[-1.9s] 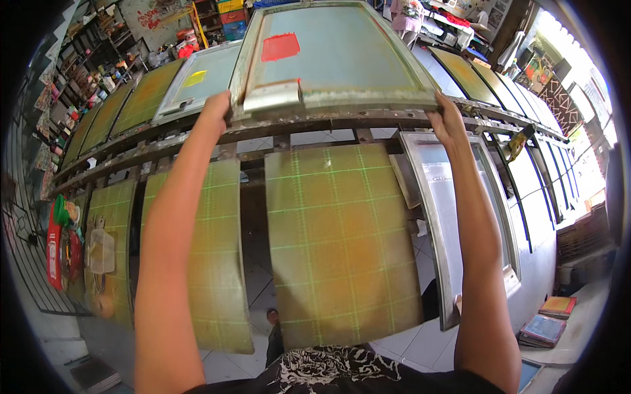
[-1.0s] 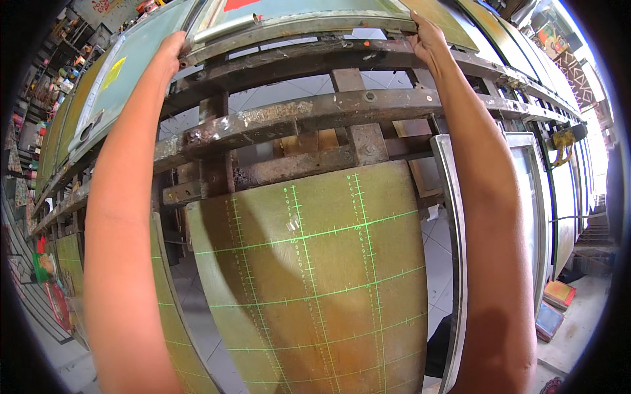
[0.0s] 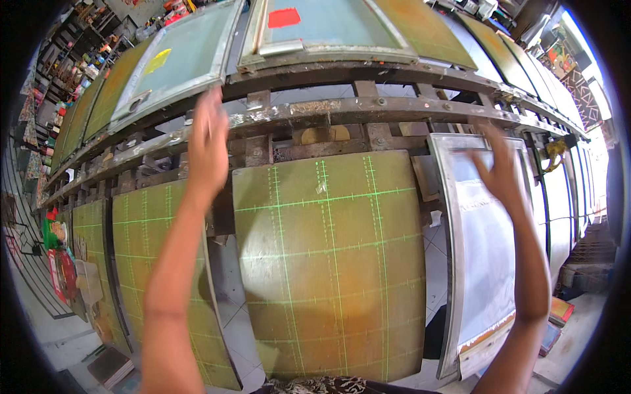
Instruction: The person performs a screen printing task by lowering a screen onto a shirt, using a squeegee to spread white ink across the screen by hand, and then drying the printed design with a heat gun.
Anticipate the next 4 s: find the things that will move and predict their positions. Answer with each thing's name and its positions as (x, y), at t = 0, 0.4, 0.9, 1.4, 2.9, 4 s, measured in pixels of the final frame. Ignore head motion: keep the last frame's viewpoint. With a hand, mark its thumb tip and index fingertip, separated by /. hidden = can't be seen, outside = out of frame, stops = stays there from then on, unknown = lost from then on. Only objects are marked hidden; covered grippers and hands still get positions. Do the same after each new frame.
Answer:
left hand: (221, 114)/(219, 92) (307, 377)/(311, 370) (373, 384)/(377, 375) (419, 341)/(415, 327) (405, 359)/(408, 338) (409, 349)/(410, 334)
right hand: (469, 154)/(476, 123) outside/(495, 381) (503, 371)/(509, 361) (504, 336)/(522, 323) (529, 289)/(516, 283) (510, 321)/(513, 313)

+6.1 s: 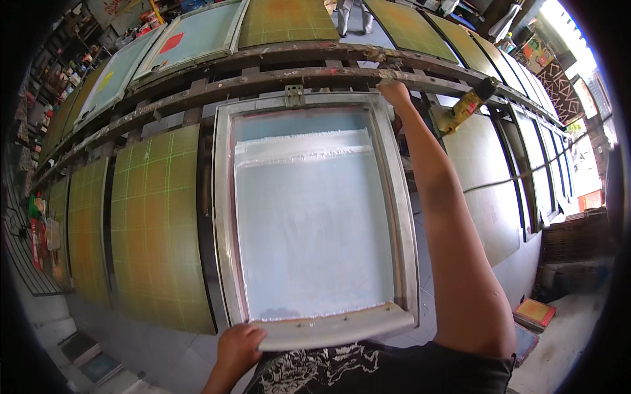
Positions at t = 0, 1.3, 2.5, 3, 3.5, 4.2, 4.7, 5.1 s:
screen frame with white ink and lettering: (314, 217) (296, 221) (306, 224) (312, 242) stops
wide metal squeegee with orange blade: (333, 328) (337, 332) (337, 325) (320, 308) (309, 194) (303, 155) (322, 297) (321, 300)
left hand: (258, 346)/(263, 334) (262, 346)/(271, 337) (256, 342)/(263, 329) (254, 329)/(258, 316) (235, 227)/(234, 210) (241, 175)/(242, 163) (252, 326)/(257, 312) (252, 329)/(256, 317)
right hand: (374, 86)/(384, 92) (229, 102)/(237, 96) (290, 101)/(296, 93) (384, 319)/(387, 309) (385, 209)/(381, 190) (368, 162)/(362, 146) (388, 305)/(385, 295) (390, 304)/(387, 296)

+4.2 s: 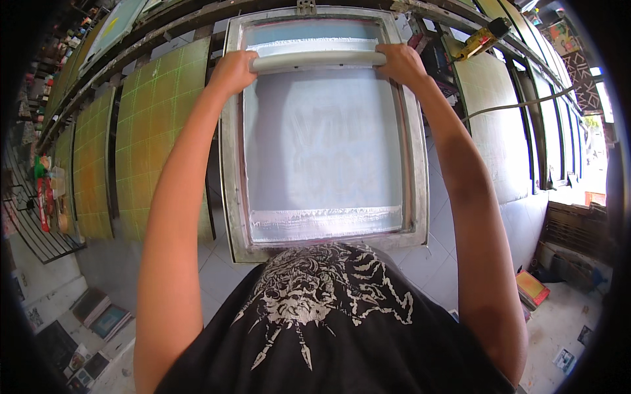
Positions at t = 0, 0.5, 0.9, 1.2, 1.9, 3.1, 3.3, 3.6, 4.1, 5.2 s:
wide metal squeegee with orange blade: (317, 61) (330, 210) (329, 216) (330, 211) (321, 143) (329, 232) (331, 219) (329, 241) (325, 163) (328, 247)
left hand: (255, 72)/(256, 62) (255, 227)/(261, 209) (254, 229)/(260, 215) (251, 223)/(258, 207) (245, 161)/(256, 141) (258, 249)/(265, 238) (253, 224)/(260, 208) (258, 247)/(267, 238) (247, 178)/(257, 159) (254, 254)/(263, 242)
right hand: (382, 68)/(377, 53) (399, 215)/(396, 201) (401, 212)/(398, 201) (406, 211)/(402, 202) (393, 149)/(386, 135) (397, 233)/(392, 224) (403, 217)/(397, 206) (400, 237)/(396, 230) (396, 170)/(390, 154) (397, 244)/(391, 236)

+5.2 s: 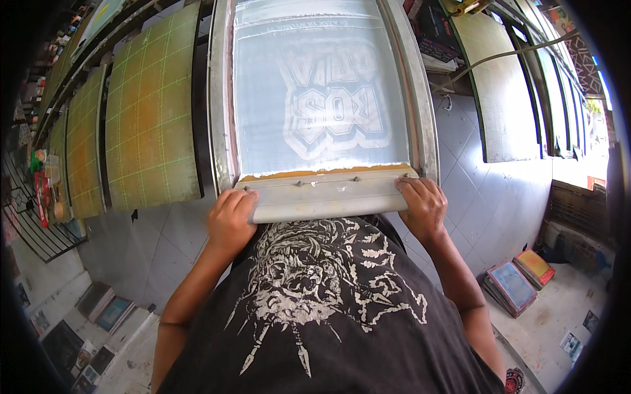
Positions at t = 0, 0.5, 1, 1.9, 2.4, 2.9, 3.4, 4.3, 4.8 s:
wide metal squeegee with orange blade: (328, 195) (330, 196) (321, 104) outside (306, 6) (329, 172) (327, 160) (326, 154) (331, 199)
left hand: (246, 208)/(254, 193) (247, 212)/(256, 197) (237, 128)/(248, 107) outside (246, 21)/(243, 13) (252, 190)/(255, 176) (248, 174)/(249, 162) (245, 170)/(252, 154) (248, 215)/(255, 197)
right hand: (406, 193)/(400, 183) (412, 195)/(405, 185) (406, 107)/(396, 90) outside (367, 10)/outside (409, 174)/(400, 157) (406, 156)/(402, 146) (406, 156)/(400, 141) (409, 202)/(404, 189)

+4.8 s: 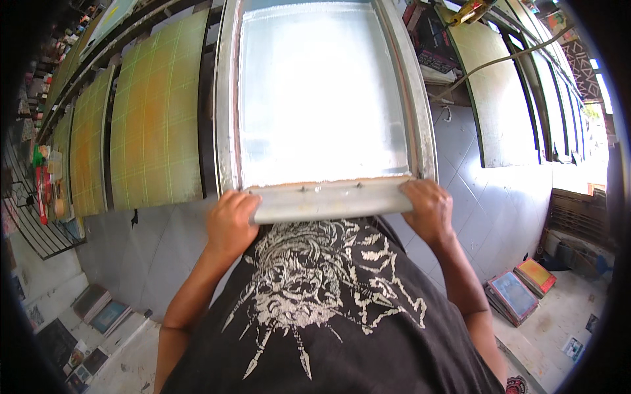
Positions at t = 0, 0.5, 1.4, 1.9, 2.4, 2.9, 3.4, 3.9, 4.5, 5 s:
wide metal squeegee with orange blade: (330, 200) (330, 192) (318, 65) (309, 2) (313, 43) (315, 6) (331, 202) (333, 179) (330, 184) (330, 159)
left hand: (248, 216)/(256, 198) (250, 209)/(255, 193) (245, 82)/(255, 66) (253, 15)/(254, 7) (249, 63)/(257, 46) (240, 22)/(240, 9) (246, 217)/(257, 201) (249, 195)/(255, 180) (248, 200)/(255, 181) (251, 180)/(257, 164)
right hand: (408, 203)/(403, 190) (410, 193)/(405, 182) (389, 68)/(381, 56) (365, 9)/(368, 3) (378, 47)/(370, 36) (394, 13)/(390, 2) (411, 209)/(404, 193) (415, 178)/(408, 165) (412, 185)/(406, 171) (409, 156)/(401, 147)

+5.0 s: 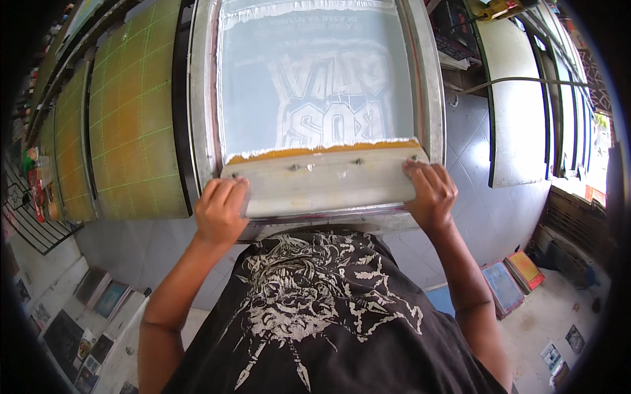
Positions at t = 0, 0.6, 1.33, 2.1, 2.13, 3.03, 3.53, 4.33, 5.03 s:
wide metal squeegee with orange blade: (325, 180) (315, 27) (319, 42) (324, 204) (324, 204) (319, 82) outside (327, 214) (322, 215)
left hand: (238, 198)/(243, 183) (232, 44)/(235, 27) (205, 73)/(208, 49) (240, 219)/(245, 208) (239, 219)/(244, 207) (231, 103)/(240, 83) (233, 5)/outside (229, 223)/(237, 209) (261, 237)/(251, 216)
right hand: (416, 179)/(409, 170) (394, 35)/(391, 19) (424, 57)/(423, 35) (409, 210)/(405, 200) (409, 212)/(405, 201) (406, 95)/(402, 78) outside (423, 212)/(418, 200) (388, 227)/(401, 205)

